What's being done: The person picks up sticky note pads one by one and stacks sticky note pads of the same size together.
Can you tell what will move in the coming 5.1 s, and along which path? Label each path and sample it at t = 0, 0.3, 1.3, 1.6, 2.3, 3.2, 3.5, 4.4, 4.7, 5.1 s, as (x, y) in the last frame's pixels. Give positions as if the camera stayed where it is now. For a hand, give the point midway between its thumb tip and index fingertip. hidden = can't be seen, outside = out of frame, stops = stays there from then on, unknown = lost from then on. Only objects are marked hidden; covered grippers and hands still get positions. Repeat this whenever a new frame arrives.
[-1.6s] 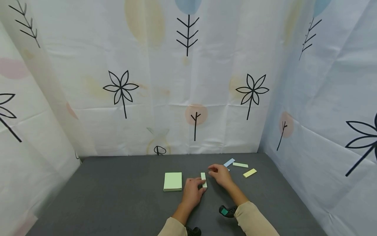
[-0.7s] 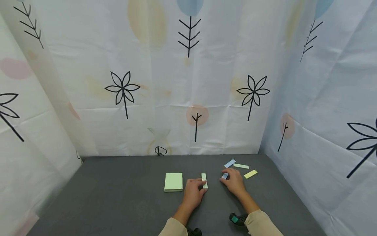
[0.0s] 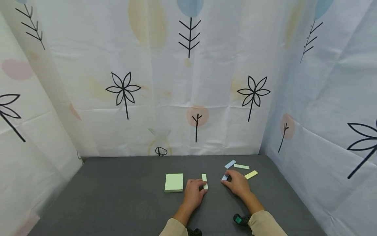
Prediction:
narrow blue sticky note pad: (225, 176) (225, 177) (225, 177) (225, 177) (225, 177) (225, 176) (225, 175) (214, 175) (211, 176) (210, 174)
right hand: (223, 180) (224, 181) (224, 181) (224, 181) (224, 181) (228, 175) (226, 174) (215, 172) (211, 173) (211, 172)

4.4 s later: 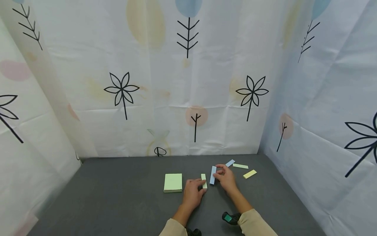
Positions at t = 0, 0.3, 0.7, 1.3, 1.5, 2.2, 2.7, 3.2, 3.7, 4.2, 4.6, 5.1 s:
narrow blue sticky note pad: (213, 175) (210, 176) (209, 174) (207, 177) (207, 177) (205, 179) stops
right hand: (215, 172) (210, 173) (210, 172) (207, 174) (207, 174) (206, 176) (205, 176) stops

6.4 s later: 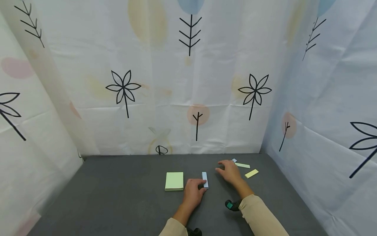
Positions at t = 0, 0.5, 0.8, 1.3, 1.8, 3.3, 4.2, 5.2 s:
narrow blue sticky note pad: (233, 161) (231, 163) (229, 164) (223, 167) (220, 170) (220, 169) (220, 171) (215, 174)
right hand: (217, 167) (224, 168) (224, 170) (219, 173) (217, 175) (219, 174) (221, 169) (215, 172)

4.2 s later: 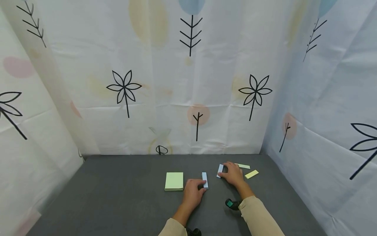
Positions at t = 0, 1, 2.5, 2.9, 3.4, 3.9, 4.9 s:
narrow blue sticky note pad: (220, 171) (215, 174) (207, 179) stops
right hand: (221, 169) (215, 172) (207, 176) (205, 176) (204, 176) (204, 176) (217, 172)

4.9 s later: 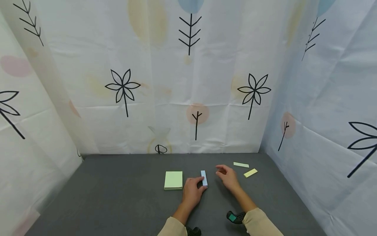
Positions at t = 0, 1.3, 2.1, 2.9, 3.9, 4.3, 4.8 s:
narrow pale green sticky note pad: (241, 165) (241, 165) (228, 167) (223, 172) stops
right hand: (216, 171) (234, 169) (225, 173) (220, 178) (221, 177) (221, 175) (225, 171)

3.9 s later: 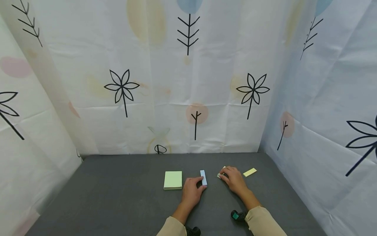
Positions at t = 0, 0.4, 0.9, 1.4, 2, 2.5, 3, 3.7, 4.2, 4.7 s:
narrow pale green sticky note pad: (221, 172) (222, 172) (222, 172) (222, 171) (220, 172) (215, 170) (209, 173) (208, 174) (204, 176) (203, 177)
right hand: (220, 176) (221, 175) (224, 171) (224, 171) (221, 171) (216, 168) (211, 171) (208, 171) (204, 173) (203, 174)

